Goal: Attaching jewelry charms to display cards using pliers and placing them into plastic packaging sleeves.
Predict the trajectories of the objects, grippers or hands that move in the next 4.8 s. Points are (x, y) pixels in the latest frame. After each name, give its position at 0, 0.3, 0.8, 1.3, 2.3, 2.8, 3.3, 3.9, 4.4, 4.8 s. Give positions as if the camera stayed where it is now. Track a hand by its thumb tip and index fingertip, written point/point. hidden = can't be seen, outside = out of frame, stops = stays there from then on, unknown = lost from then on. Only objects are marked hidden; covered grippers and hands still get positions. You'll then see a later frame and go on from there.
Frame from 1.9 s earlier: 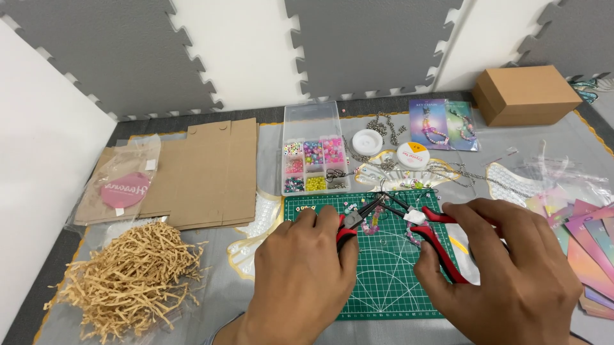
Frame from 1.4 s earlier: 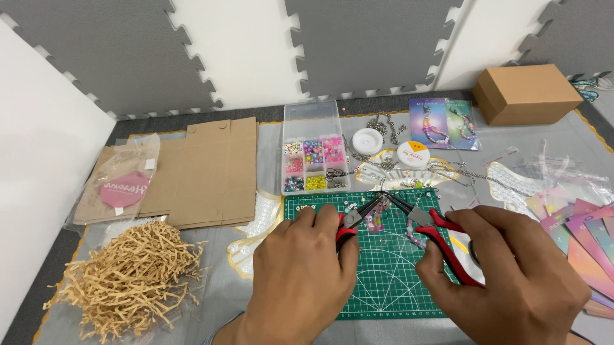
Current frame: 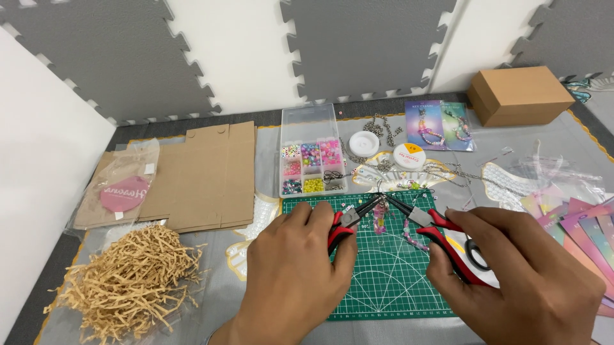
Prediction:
red-handled flat-nose pliers: (344, 223) (331, 215) (350, 214) (351, 212) (351, 223) (356, 223) stops
red-handled round-nose pliers: (434, 228) (441, 233) (442, 231) (443, 235) (442, 244) (437, 245) (434, 245) (435, 247) stops
multicolored beaded charm with clasp: (380, 218) (372, 228) (378, 256) (365, 261) (357, 270) (355, 273) stops
left hand: (347, 236)/(326, 234) (361, 223)/(341, 229) (382, 239)/(384, 226) (381, 237)/(381, 233) (383, 246)/(379, 243) (386, 247)/(379, 245) stops
right hand: (440, 231)/(451, 218) (440, 232)/(459, 214) (438, 231)/(445, 205) (443, 232)/(444, 208) (449, 250)/(443, 213) (436, 254)/(432, 215) (435, 249)/(431, 219) (433, 251)/(431, 222) (437, 256)/(429, 218) (441, 253)/(434, 224)

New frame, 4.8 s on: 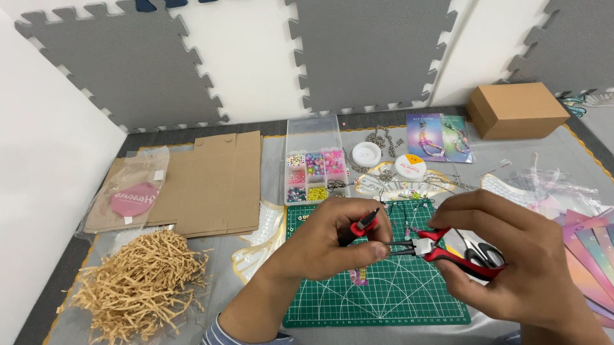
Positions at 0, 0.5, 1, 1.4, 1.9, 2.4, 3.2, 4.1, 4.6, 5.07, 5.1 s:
red-handled flat-nose pliers: (360, 227) (359, 227) (362, 217) (362, 215) (362, 215) (357, 224) (329, 227) (346, 260) (351, 266) (343, 261) (339, 258)
red-handled round-nose pliers: (436, 249) (433, 249) (434, 245) (431, 244) (429, 243) (452, 234) (398, 284) (397, 308) stops
multicolored beaded charm with clasp: (359, 274) (356, 274) (359, 269) (359, 267) (356, 266) (374, 260) (362, 252) (373, 272) (373, 283) (370, 271) (367, 273)
left hand: (389, 247)/(383, 247) (388, 249)/(380, 248) (387, 241)/(384, 239) (386, 241)/(384, 238) (386, 242)/(384, 239) (391, 239)/(387, 237) (357, 230)/(352, 225) (366, 261)/(367, 252) (364, 263)/(374, 254) (361, 274)/(366, 255) (356, 270)/(363, 253)
right hand: (438, 254)/(432, 227) (436, 255)/(426, 228) (439, 256)/(429, 225) (438, 253)/(429, 227) (436, 253)/(425, 229) (449, 239)/(433, 216) (399, 287)/(398, 267) (377, 257)/(375, 257) (388, 253)/(384, 238) stops

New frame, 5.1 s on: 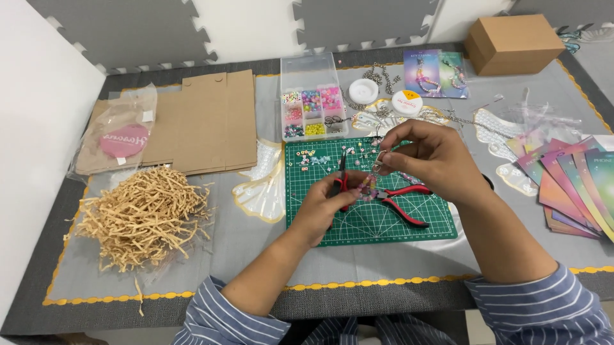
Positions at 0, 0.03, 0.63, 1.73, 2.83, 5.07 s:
red-handled flat-nose pliers: (342, 182) (338, 180) (299, 173) (310, 191) (295, 208) (290, 204)
red-handled round-nose pliers: (398, 200) (398, 200) (398, 200) (398, 190) (449, 194) (442, 194)
multicolored beaded charm with clasp: (369, 185) (367, 185) (346, 216) (343, 205) stops
left hand: (359, 192)/(364, 176) (355, 190)/(360, 175) (313, 168)/(316, 161) (321, 201)/(311, 182) (307, 217)/(286, 198) unknown
right hand: (387, 163)/(383, 150) (385, 166)/(381, 153) (347, 184)/(340, 178) (411, 229)/(389, 188) (427, 221)/(459, 196) (424, 215)/(454, 187)

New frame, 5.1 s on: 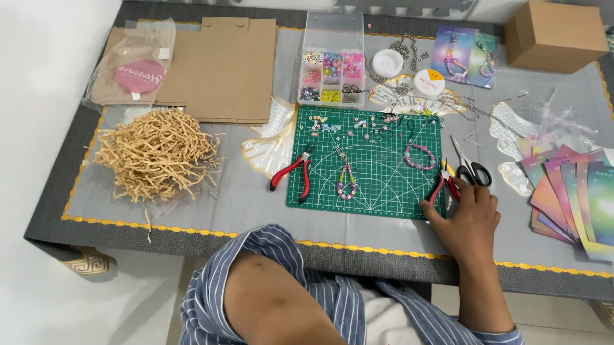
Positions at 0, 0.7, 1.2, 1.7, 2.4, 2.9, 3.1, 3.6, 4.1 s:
green-blue phone strap card: (602, 203) (602, 203) (602, 203) (602, 203) (602, 203) outside (611, 207) (573, 204) (404, 201)
pink and yellow phone strap cards: hidden hidden hidden hidden hidden hidden hidden outside (595, 209)
right hand: (421, 205)/(456, 183) (421, 203)/(456, 182) (422, 204)/(456, 183) (422, 205)/(455, 183) (599, 235)/(608, 227) (601, 228)/outside (594, 232)/outside (574, 231)/(581, 223) (604, 227)/outside

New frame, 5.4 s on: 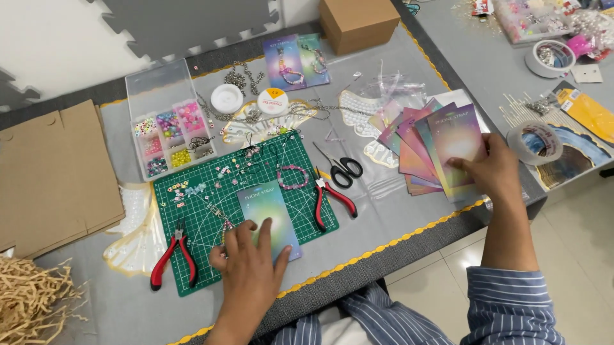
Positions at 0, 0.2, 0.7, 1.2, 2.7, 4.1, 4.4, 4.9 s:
green-blue phone strap card: (269, 220) (267, 228) (267, 228) (267, 228) (267, 228) (267, 228) (267, 228) (249, 236)
purple key chain card: hidden hidden (417, 149) (378, 200) (231, 269) (314, 215) (315, 215) (308, 218)
pink and yellow phone strap cards: (458, 149) (469, 144) (462, 159) (477, 138) (450, 150) stops
left hand: (291, 250)/(271, 224) (380, 255)/(369, 219) (424, 187)/(413, 171) (370, 229)/(359, 206) (223, 303)/(214, 271) (254, 263)/(242, 227) (248, 220)/(237, 194) (237, 217)/(233, 197)
right hand: (450, 161)/(476, 141) (459, 154)/(477, 136) (449, 168)/(456, 163) (472, 151)/(494, 133) (315, 227)/(333, 195) (329, 181)/(320, 167) (331, 182)/(322, 167) (324, 187)/(316, 171)

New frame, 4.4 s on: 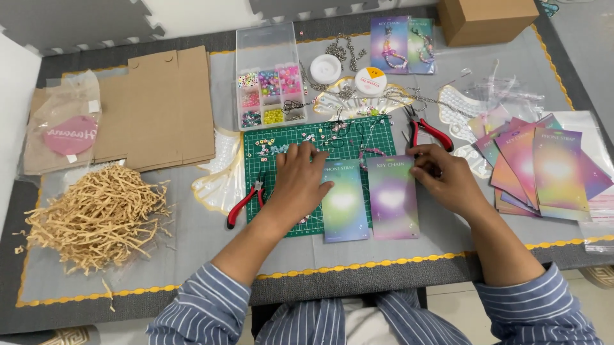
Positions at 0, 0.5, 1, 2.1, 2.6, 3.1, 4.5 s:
green-blue phone strap card: (343, 200) (331, 198) (262, 211) (236, 172) (303, 185) (319, 195) (302, 169)
purple key chain card: (392, 197) (385, 199) (352, 221) (352, 219) (343, 227) stops
left hand: (327, 184)/(323, 158) (324, 178)/(324, 158) (246, 194)/(242, 178) (221, 148)/(212, 143) (292, 163)/(285, 151) (301, 170)/(299, 155) (300, 172)/(297, 166)
right hand: (417, 170)/(412, 152) (408, 173)/(405, 155) (370, 182)/(364, 169) (352, 217)/(340, 188) (323, 173)/(319, 154) (318, 165)/(318, 164) (307, 164)/(309, 165)

